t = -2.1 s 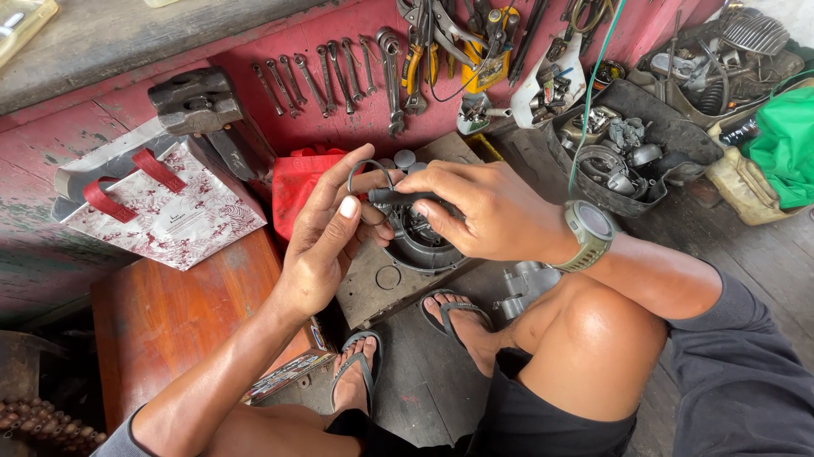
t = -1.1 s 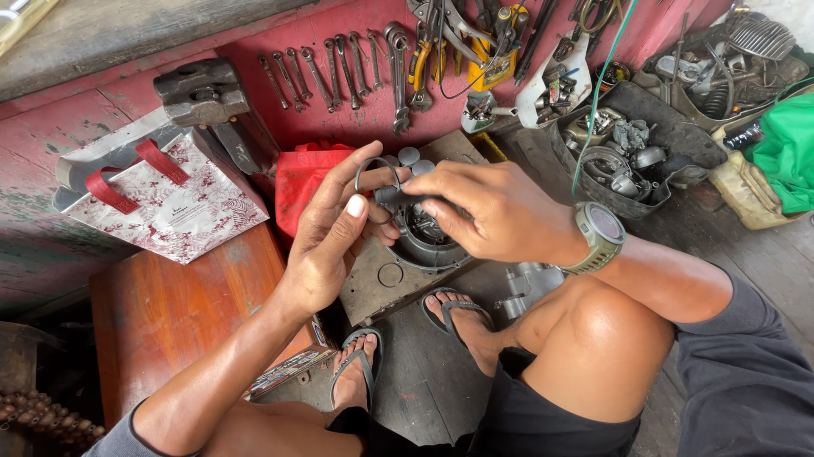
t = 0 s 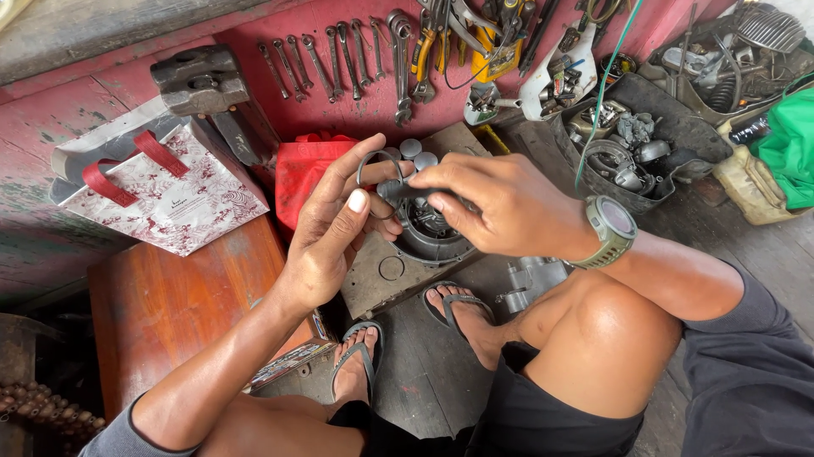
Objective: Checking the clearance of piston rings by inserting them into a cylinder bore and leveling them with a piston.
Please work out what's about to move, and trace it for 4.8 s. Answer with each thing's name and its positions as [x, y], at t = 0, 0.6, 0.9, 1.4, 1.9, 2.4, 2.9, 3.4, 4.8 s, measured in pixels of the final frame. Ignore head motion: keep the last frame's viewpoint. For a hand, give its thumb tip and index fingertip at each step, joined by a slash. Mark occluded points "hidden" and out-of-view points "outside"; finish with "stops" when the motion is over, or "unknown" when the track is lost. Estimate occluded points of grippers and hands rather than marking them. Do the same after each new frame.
thin metal piston ring: [379, 175] [381, 178] [381, 177] [384, 179] [385, 182] [389, 186] [389, 190] [389, 189] [398, 235]
dark folded sandpaper strip: [404, 190] [406, 191] [406, 192] [408, 194] [409, 207] [412, 210] [412, 215] [411, 214] [440, 262]
left hand: [360, 195]/[376, 136] [360, 197]/[376, 137] [362, 197]/[378, 138] [368, 200]/[380, 145] [369, 200]/[383, 149] [375, 203]/[388, 154] [377, 205]/[389, 158] [375, 206]/[387, 156] [385, 229]/[397, 204]
right hand: [437, 193]/[411, 184] [438, 194]/[410, 181] [439, 197]/[409, 183] [442, 212]/[423, 190] [443, 222]/[421, 199] [446, 225]/[424, 200] [442, 229]/[423, 202] [441, 229]/[423, 203] [462, 265]/[448, 260]

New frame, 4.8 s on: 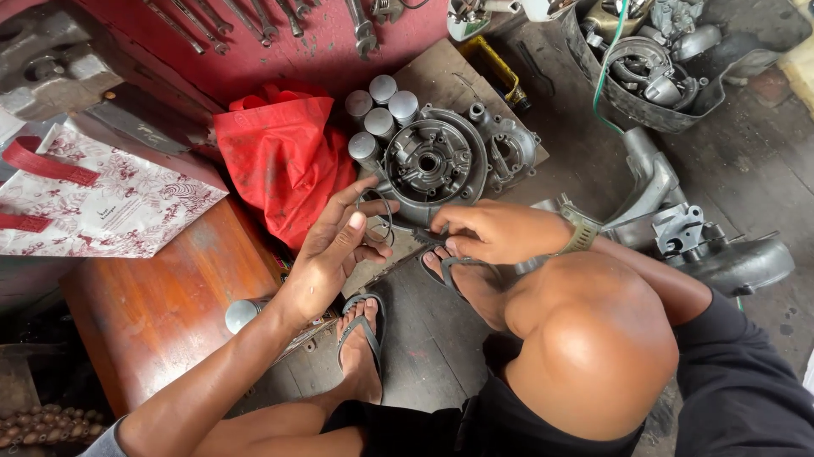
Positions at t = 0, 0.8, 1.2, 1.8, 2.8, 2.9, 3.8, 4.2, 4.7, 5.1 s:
thin metal piston ring: [375, 216] [390, 210] [386, 207] [384, 207] [371, 193] [366, 193] stops
dark folded sandpaper strip: [430, 235] [413, 219] [405, 222] [404, 221] [392, 205] [389, 210] stops
left hand: [356, 213]/[371, 176] [376, 220]/[384, 177] [377, 218]/[383, 175] [378, 216]/[383, 173] [367, 212]/[366, 159] [362, 212]/[362, 157] [362, 219]/[362, 163] stops
right hand: [455, 237]/[439, 231] [443, 232]/[423, 224] [435, 234]/[415, 224] [432, 227]/[413, 218] [421, 205]/[398, 201] [416, 203]/[394, 200] [419, 213]/[396, 206] stops

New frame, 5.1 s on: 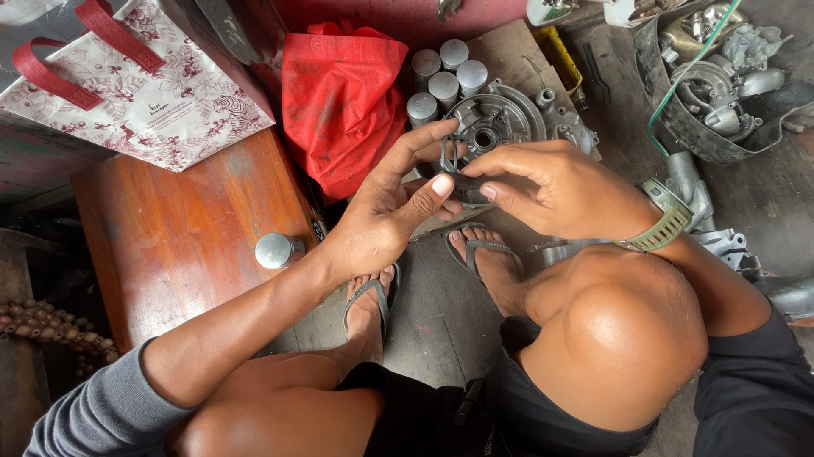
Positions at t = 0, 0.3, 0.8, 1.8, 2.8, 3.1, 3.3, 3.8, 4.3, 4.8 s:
thin metal piston ring: [449, 155] [450, 155] [450, 154] [451, 152] [450, 147] [442, 137] [418, 126] [410, 142] [420, 152] [423, 158]
dark folded sandpaper strip: [464, 182] [465, 182] [465, 182] [468, 179] [468, 177] [464, 166] [441, 161] [414, 169] [417, 181] [414, 185]
left hand: [447, 180]/[453, 118] [448, 179]/[454, 118] [448, 179]/[453, 118] [449, 186]/[454, 116] [451, 183]/[452, 107] [444, 181]/[443, 96] [423, 173]/[419, 88] [423, 190]/[414, 107] [426, 198]/[421, 122] [429, 204]/[424, 124]
right hand: [497, 186]/[474, 176] [497, 187]/[474, 176] [496, 189]/[473, 175] [495, 186]/[473, 165] [493, 185]/[470, 164] [489, 175]/[464, 157] [470, 169]/[442, 150] [449, 176]/[422, 155] [452, 186]/[427, 165] [453, 191]/[426, 171]

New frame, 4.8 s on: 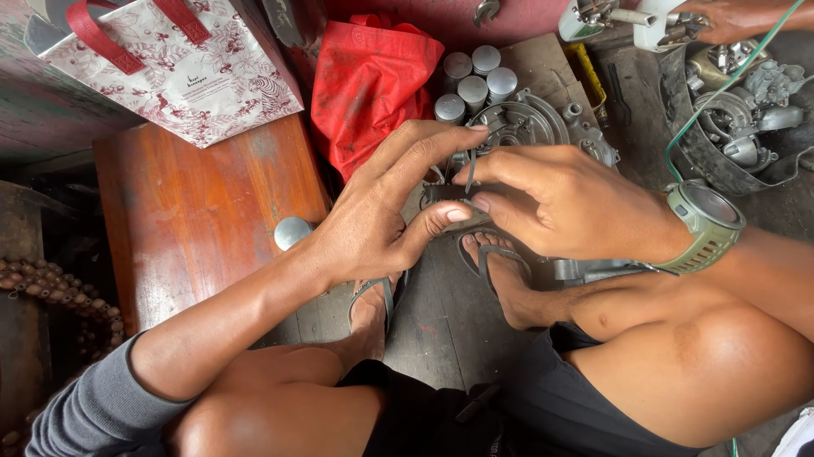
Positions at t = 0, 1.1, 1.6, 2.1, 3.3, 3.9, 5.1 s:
thin metal piston ring: [472, 166] [470, 162] [469, 160] [469, 160] [484, 153] [495, 125] [507, 127]
dark folded sandpaper strip: [453, 193] [455, 179] [457, 178] [455, 179] [466, 168] [482, 139] [494, 140]
left hand: [472, 214]/[478, 132] [473, 211]/[475, 126] [476, 208]/[473, 125] [475, 209]/[474, 123] [480, 203]/[486, 114] [492, 181]/[497, 77] [498, 189]/[500, 70]
right hand: [491, 203]/[467, 180] [493, 190]/[473, 169] [497, 189]/[475, 168] [497, 190]/[475, 168] [497, 183]/[476, 158] [513, 147]/[501, 125] [523, 159]/[504, 127]

